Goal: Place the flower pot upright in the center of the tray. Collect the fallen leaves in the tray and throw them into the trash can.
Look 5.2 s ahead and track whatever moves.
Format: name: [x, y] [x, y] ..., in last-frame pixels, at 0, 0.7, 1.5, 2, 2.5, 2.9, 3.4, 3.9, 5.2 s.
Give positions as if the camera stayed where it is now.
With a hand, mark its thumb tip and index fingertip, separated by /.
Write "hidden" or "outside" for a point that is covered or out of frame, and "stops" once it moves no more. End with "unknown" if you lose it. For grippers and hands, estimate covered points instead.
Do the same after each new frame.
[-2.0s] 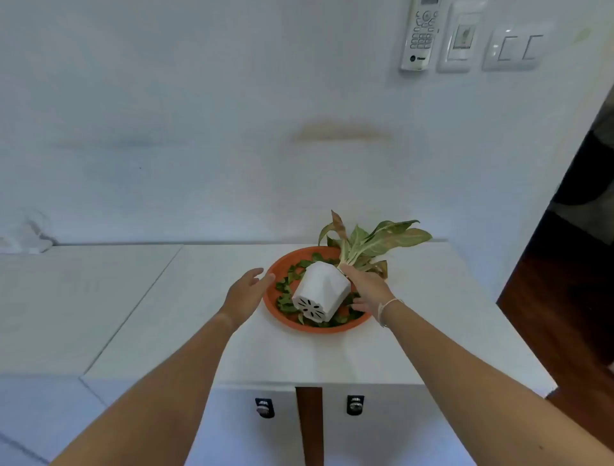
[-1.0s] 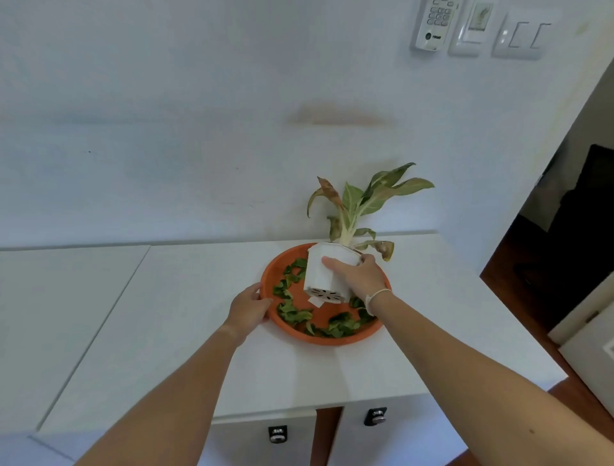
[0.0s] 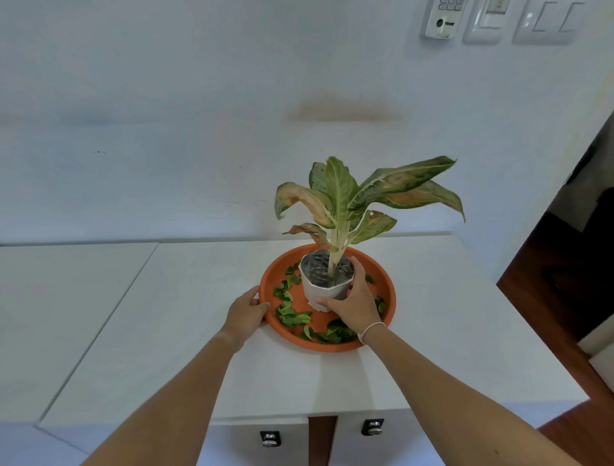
handful of green leaves: [291, 315] [291, 315] [300, 318] [301, 317] [304, 315] [308, 317] [306, 315] [303, 320] hidden
handful of green leaves: [337, 332] [337, 332] [336, 326] [344, 321] [356, 305] [371, 310] [373, 305] [373, 312] [342, 314]
left hand: [267, 302]/[268, 289] [271, 301]/[264, 285] [319, 332]/[295, 290] [295, 312]/[298, 322] [294, 301]/[308, 307] [303, 297]/[304, 318] [303, 313]/[308, 304] [301, 291]/[307, 307] [296, 309]/[291, 316]
right hand: [316, 301]/[348, 256] [361, 298]/[363, 262] [328, 336]/[349, 298] [359, 310]/[349, 313] [361, 309]/[353, 308] [366, 303]/[366, 299] [370, 286]/[371, 294] [359, 293]/[365, 300] [336, 313]/[350, 307]

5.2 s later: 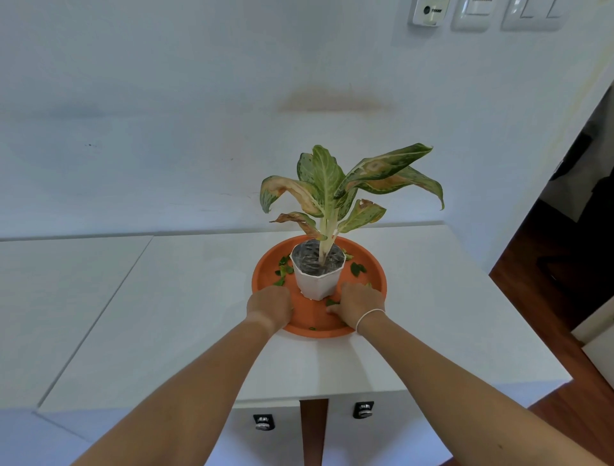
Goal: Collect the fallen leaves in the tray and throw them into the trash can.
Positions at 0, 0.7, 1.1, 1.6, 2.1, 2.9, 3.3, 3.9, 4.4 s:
handful of green leaves: hidden hidden hidden hidden hidden [268, 295] [271, 297] [266, 310] hidden
handful of green leaves: [334, 303] [367, 302] [353, 302] [357, 294] [361, 285] [365, 291] [367, 293] [372, 293] [374, 295]
left hand: [288, 298]/[284, 305] [289, 289]/[285, 311] [287, 300]/[295, 307] [320, 323]/[304, 319] [310, 315]/[302, 322] [272, 287]/[267, 287] [275, 294]/[275, 288] [268, 279]/[268, 298] [258, 313]/[265, 322]
right hand: [328, 301]/[342, 295] [356, 273]/[362, 293] [351, 299]/[352, 316] [349, 310]/[349, 312] [350, 290]/[362, 295] [346, 292]/[348, 300] [360, 279]/[367, 284] [360, 268]/[358, 282] [366, 262]/[368, 281]

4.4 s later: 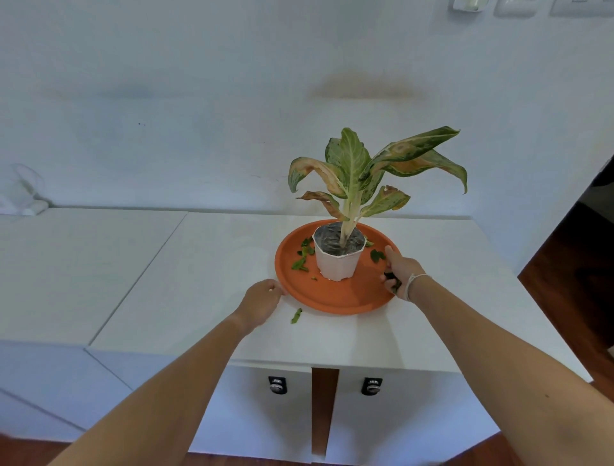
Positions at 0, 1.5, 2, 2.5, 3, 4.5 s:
handful of green leaves: [391, 280] hidden [370, 285] hidden hidden [465, 345]
left hand: [280, 286]/[285, 294] [287, 264]/[298, 268] [301, 261]/[296, 266] [284, 291]/[278, 295] [295, 299]/[295, 299] [406, 310]/[404, 304]
right hand: [386, 248]/[387, 266] [374, 260]/[378, 271] [363, 277]/[354, 285] [313, 285]/[311, 276] [315, 281]/[311, 275] [461, 326]/[465, 336]

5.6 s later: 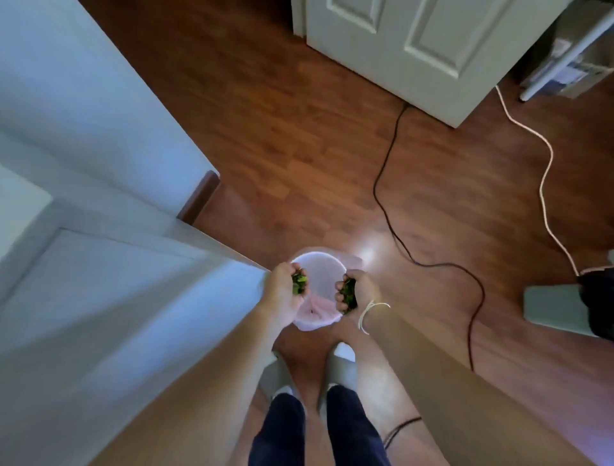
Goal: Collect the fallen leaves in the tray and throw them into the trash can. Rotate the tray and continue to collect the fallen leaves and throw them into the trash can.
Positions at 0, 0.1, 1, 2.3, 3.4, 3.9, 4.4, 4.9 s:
handful of green leaves: [298, 282] [301, 283] [317, 282] hidden hidden hidden hidden hidden
handful of green leaves: [349, 293] [344, 292] [325, 285] hidden hidden hidden hidden hidden
left hand: [295, 273]/[301, 269] [300, 274]/[306, 271] [306, 252]/[308, 256] unknown
right hand: [345, 280]/[345, 284] [342, 278]/[340, 282] [349, 256]/[341, 265] unknown

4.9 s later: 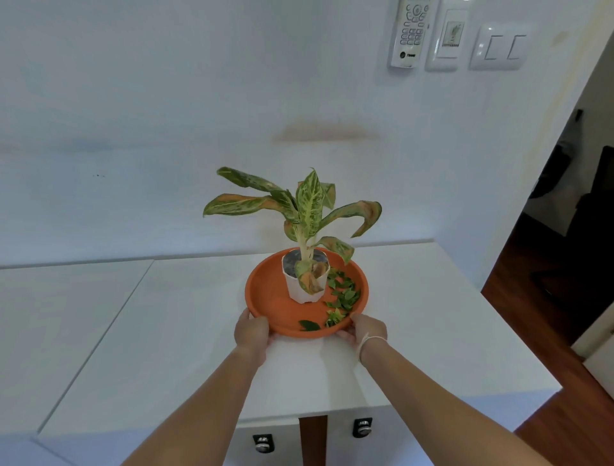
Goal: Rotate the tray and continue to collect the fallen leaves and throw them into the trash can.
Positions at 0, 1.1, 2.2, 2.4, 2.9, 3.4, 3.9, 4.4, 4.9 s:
white pot with leafy plant: [306, 273] [315, 278] [322, 278] stops
round orange tray: [307, 292] [315, 297] [321, 296] stops
small bunch of green leaves: [332, 317] [332, 317] [332, 317] [332, 317] [322, 308] [330, 301] [332, 300] [334, 308] [329, 308]
small bunch of green leaves: [344, 291] [344, 291] [344, 291] [344, 291] [350, 301] [346, 303] [344, 303] [344, 310] [341, 313]
left hand: [266, 323]/[256, 306] [274, 325]/[266, 306] [281, 312]/[278, 308] [290, 313]/[279, 297] [324, 327]/[291, 303] [322, 331]/[311, 311] [310, 322]/[324, 307] [311, 320]/[323, 317] [314, 320]/[327, 324]
right hand: [347, 323]/[344, 321] [350, 331]/[345, 329] [367, 328]/[363, 326] [367, 309]/[382, 295] [340, 322]/[351, 276] [335, 325]/[338, 288] [339, 324]/[346, 283] [335, 321]/[339, 317] [341, 312]/[336, 319]

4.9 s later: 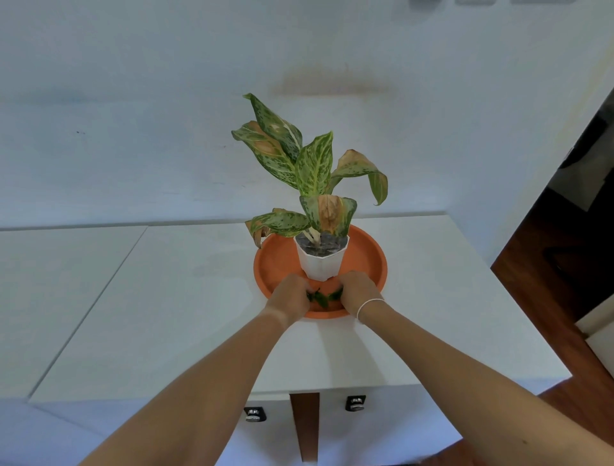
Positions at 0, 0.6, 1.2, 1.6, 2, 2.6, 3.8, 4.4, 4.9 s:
small bunch of green leaves: [315, 297] [322, 294] [305, 284] [290, 289] [293, 291] hidden [296, 293] [467, 347] outside
small bunch of green leaves: [335, 295] [355, 274] [362, 273] [368, 280] [368, 285] hidden [391, 311] [558, 401] outside
left hand: [311, 295]/[324, 299] [319, 298]/[328, 296] [298, 282]/[313, 277] [289, 275]/[294, 279] [286, 276]/[301, 273] [314, 300]/[306, 302] [306, 275]/[305, 281] [461, 335]/[462, 335] outside
right hand: [340, 287]/[334, 294] [353, 277]/[346, 273] [360, 276]/[356, 264] [369, 262]/[368, 271] [359, 264]/[358, 274] [331, 293]/[343, 303] [380, 285]/[388, 294] [551, 367]/[539, 374] outside

